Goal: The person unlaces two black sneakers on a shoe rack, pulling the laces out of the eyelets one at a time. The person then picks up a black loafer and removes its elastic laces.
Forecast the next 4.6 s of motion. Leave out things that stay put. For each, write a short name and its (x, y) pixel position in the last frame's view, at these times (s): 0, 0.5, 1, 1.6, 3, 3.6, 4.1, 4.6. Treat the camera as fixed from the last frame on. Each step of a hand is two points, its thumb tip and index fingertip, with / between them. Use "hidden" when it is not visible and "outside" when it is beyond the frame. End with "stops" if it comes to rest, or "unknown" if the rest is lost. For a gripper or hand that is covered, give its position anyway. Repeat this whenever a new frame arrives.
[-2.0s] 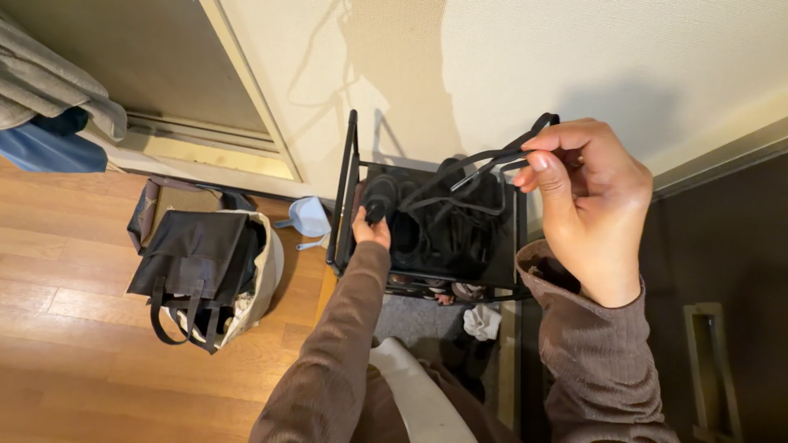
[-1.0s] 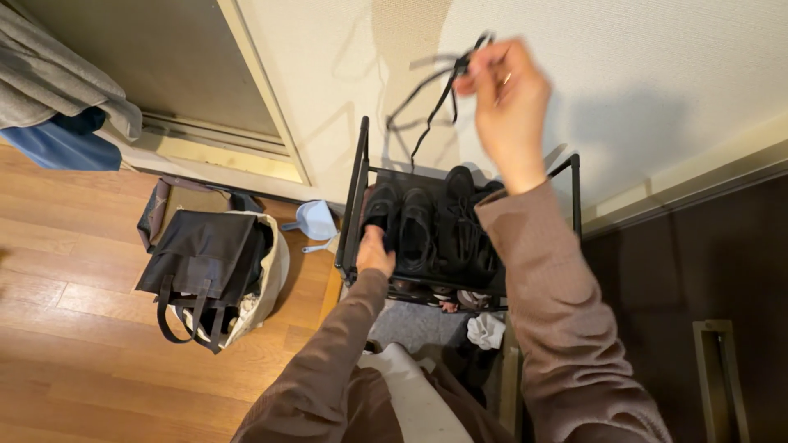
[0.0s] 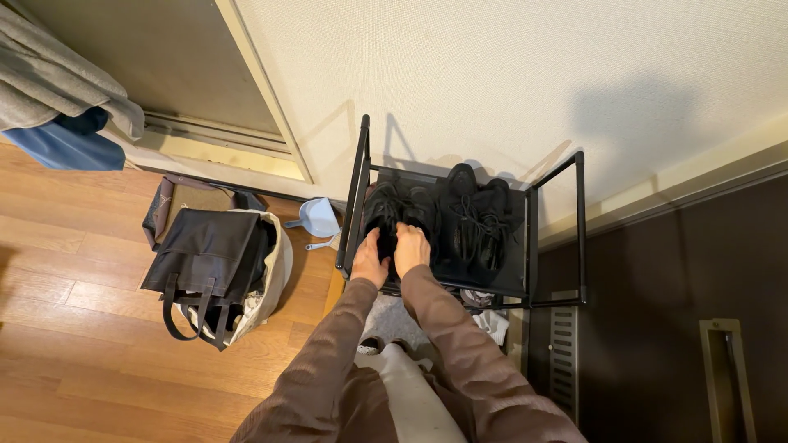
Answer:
black loafer with bow and patterned insole: (459, 215) (459, 215) (459, 215) (462, 208) (523, 155) (495, 154) (508, 162) (508, 167)
thin black elastic lace: (461, 212) (461, 212) (461, 212) (460, 209) (504, 210) (505, 232) (484, 217) (465, 261)
left hand: (387, 260)/(378, 229) (383, 262)/(387, 236) (411, 256)/(413, 236) (454, 244)/(458, 237) (462, 200)/(487, 195) (445, 199)/(469, 198) (454, 209)/(478, 209) (455, 207)/(482, 212)
right hand: (401, 238)/(401, 229) (404, 252)/(403, 247) (461, 234)/(468, 230) (457, 254)/(458, 251) (516, 240)/(533, 232) (558, 319)/(562, 313) (495, 231)/(505, 220) (456, 322)/(463, 314)

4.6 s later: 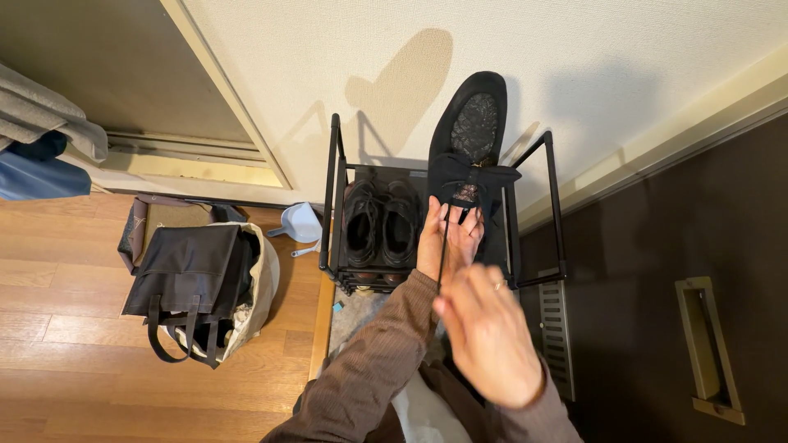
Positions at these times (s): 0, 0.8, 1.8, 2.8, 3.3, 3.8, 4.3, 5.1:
black loafer with bow and patterned insole: (469, 148) (472, 164) (483, 170) (484, 170) (497, 174) (493, 175) (470, 173) (470, 165)
thin black elastic lace: (443, 246) (435, 268) (475, 240) (525, 195) (566, 179) (540, 163) (470, 208) (470, 217)
left hand: (431, 195)/(457, 198) (434, 215)/(465, 201) (438, 215)/(470, 211) (439, 216)/(468, 210) (448, 222)/(474, 217) (444, 218)/(475, 203) (426, 215)/(451, 206) (473, 230)/(461, 216)
right hand: (439, 306)/(445, 298) (469, 210)/(466, 201) (505, 194)/(509, 201) (567, 197)/(548, 191) (605, 172)/(588, 164) (578, 182)/(561, 171) (537, 312)/(509, 294) (483, 210)/(490, 206)

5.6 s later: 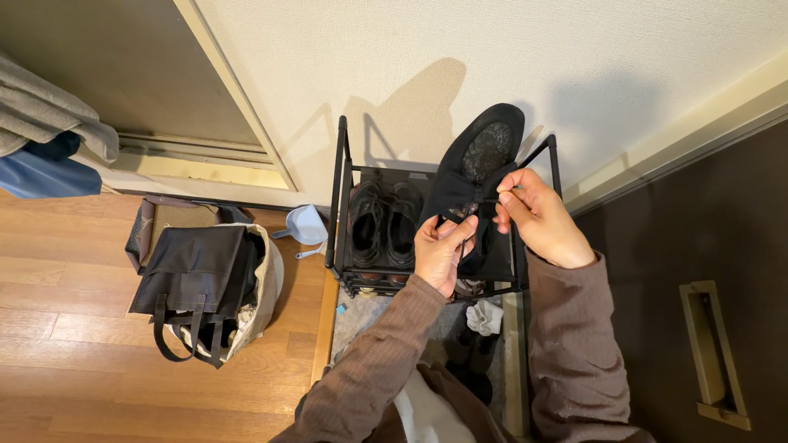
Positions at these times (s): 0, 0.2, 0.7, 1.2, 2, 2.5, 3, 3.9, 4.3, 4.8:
black loafer with bow and patterned insole: (477, 169) (465, 169) (439, 167) (447, 161) (470, 147) (462, 149) (462, 151) (454, 155) (456, 160) (466, 163)
thin black elastic lace: (484, 206) (499, 209) (441, 223) (447, 223) (466, 187) (458, 189) (461, 190) (450, 209) (447, 206) (478, 216)
left hand: (470, 218)/(448, 228) (454, 214)/(448, 218) (425, 206)/(428, 213) (420, 205)/(437, 204) (425, 200)/(455, 196) (444, 206)/(446, 204) (465, 208)/(460, 196) (447, 213)/(446, 199) (421, 208)/(438, 195) (431, 210)/(459, 202)
right hand: (501, 197)/(499, 194) (518, 204)/(509, 201) (510, 274)/(498, 257) (462, 211)/(466, 206) (473, 232)/(482, 214) (469, 249)/(471, 254) (499, 210)/(493, 191) (464, 215)/(467, 212) (459, 220)/(461, 214) (498, 213)/(499, 211)

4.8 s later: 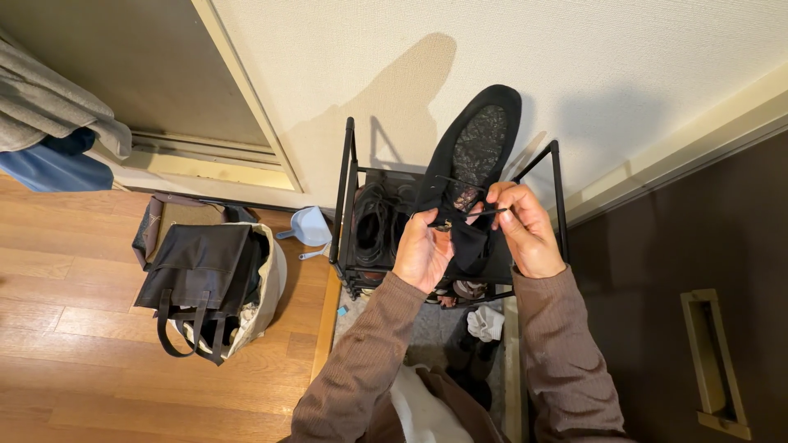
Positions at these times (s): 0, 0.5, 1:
right hand: (500, 211)/(501, 208) (483, 219)/(478, 206) (499, 223)/(499, 224)

